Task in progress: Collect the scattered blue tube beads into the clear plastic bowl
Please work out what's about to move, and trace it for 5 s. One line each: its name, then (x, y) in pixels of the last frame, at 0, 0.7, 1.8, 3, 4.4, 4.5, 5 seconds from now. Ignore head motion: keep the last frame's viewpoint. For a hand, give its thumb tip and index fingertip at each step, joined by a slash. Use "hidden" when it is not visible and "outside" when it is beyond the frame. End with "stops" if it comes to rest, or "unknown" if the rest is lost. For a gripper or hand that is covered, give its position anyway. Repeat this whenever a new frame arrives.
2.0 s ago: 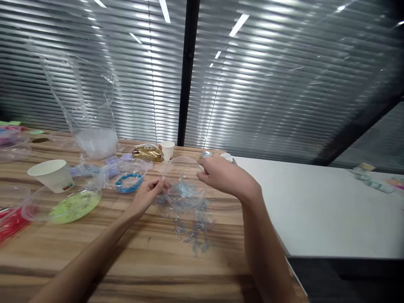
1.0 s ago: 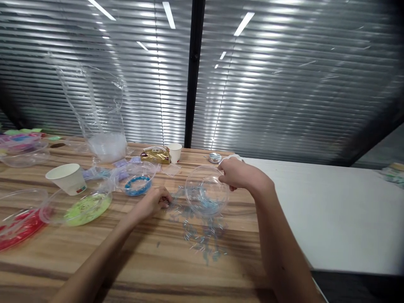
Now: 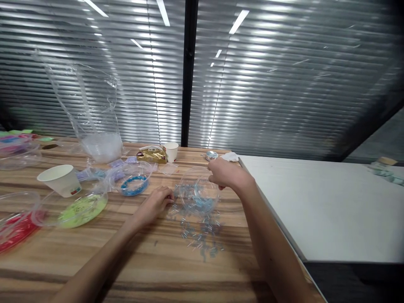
clear plastic bowl: (198, 191) (190, 192) (180, 198) (174, 174) (204, 183) stops
left hand: (172, 201)/(172, 203) (175, 188)/(170, 190) (161, 171)/(181, 178) (156, 171)/(173, 171) (178, 212)/(185, 209) (180, 211)/(184, 209) (180, 208)/(183, 210)
right hand: (218, 180)/(215, 184) (202, 182)/(200, 184) (196, 179)/(196, 187) (182, 173)/(181, 147) (218, 187)/(223, 171) (217, 187)/(223, 171) (218, 190)/(222, 174)

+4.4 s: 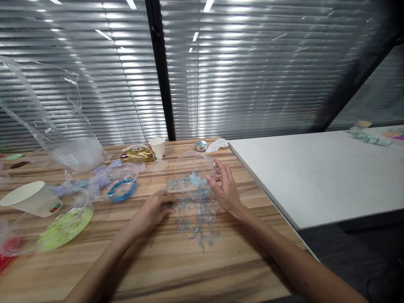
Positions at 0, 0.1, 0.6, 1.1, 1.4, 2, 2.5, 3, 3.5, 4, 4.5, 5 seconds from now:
clear plastic bowl: (194, 175) (193, 175) (191, 177) (189, 179) (189, 180) (188, 182) (187, 183) (184, 188) stops
left hand: (172, 209)/(179, 204) (174, 208)/(178, 205) (174, 205)/(177, 206) (172, 203)/(174, 206) (171, 202)/(174, 205) (172, 202)/(174, 205) (166, 193)/(169, 197) (167, 192)/(171, 198) (168, 193)/(172, 198) (171, 194)/(174, 199) stops
right hand: (208, 176)/(212, 159) (207, 177)/(211, 160) (208, 180)/(210, 162) (207, 181)/(208, 163) (206, 181)/(207, 163) (204, 183)/(205, 164) (203, 184)/(204, 165) (199, 190)/(197, 171) stops

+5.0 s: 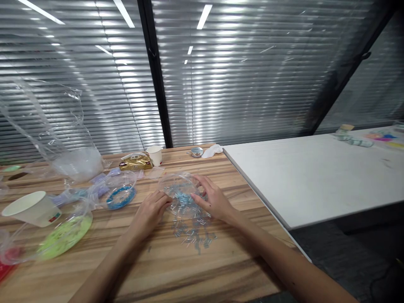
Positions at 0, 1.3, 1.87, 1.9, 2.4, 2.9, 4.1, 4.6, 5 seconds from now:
left hand: (170, 201)/(172, 205) (173, 205)/(174, 207) (174, 205)/(174, 208) (174, 205)/(174, 208) (174, 205)/(175, 208) (175, 207)/(176, 210) stops

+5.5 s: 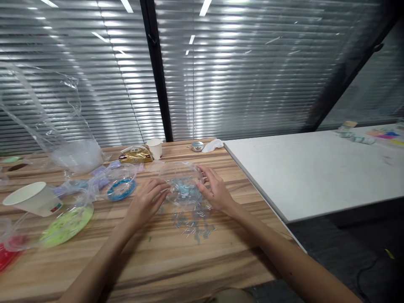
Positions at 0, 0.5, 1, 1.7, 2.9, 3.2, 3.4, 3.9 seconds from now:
left hand: (167, 191)/(171, 189) (150, 196)/(153, 198) (151, 208)/(157, 206) (155, 206)/(164, 205) (163, 205)/(170, 207) (165, 203)/(170, 206) stops
right hand: (197, 182)/(195, 167) (202, 175)/(201, 163) (201, 177)/(200, 164) stops

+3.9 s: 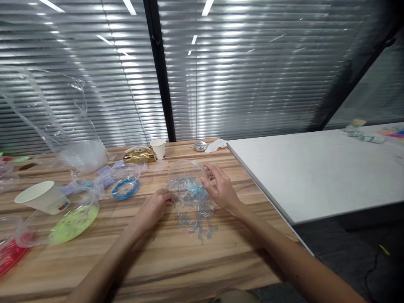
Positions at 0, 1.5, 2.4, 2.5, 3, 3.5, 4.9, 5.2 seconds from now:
clear plastic bowl: (188, 183) (188, 183) (190, 184) (190, 184) (191, 179) (193, 178) (205, 166) (205, 169)
pile of blue tube beads: (194, 215) (194, 215) (194, 215) (194, 215) (195, 216) (200, 216) (193, 198) (196, 195)
left hand: (170, 201)/(173, 206) (135, 199)/(138, 201) (136, 198)/(141, 201) (133, 199)/(139, 202) (179, 202)/(170, 189) (195, 223)/(187, 194) (183, 221)/(178, 195) (203, 207)/(198, 183)
right hand: (202, 179)/(201, 165) (204, 178)/(201, 165) (204, 178)/(202, 165) (205, 177)/(203, 165) (207, 174)/(206, 162) (207, 174)/(205, 160) (225, 164)/(223, 153) (221, 167)/(220, 155)

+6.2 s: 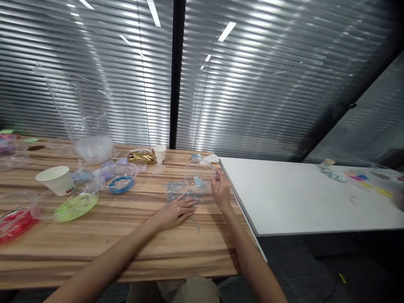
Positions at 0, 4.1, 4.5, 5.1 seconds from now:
clear plastic bowl: (199, 178) (177, 181) (177, 181) (189, 184)
pile of blue tube beads: (181, 193) (182, 204) stops
left hand: (192, 214)/(200, 211) (172, 196)/(169, 184) (172, 196)/(168, 182) (179, 198)/(166, 174)

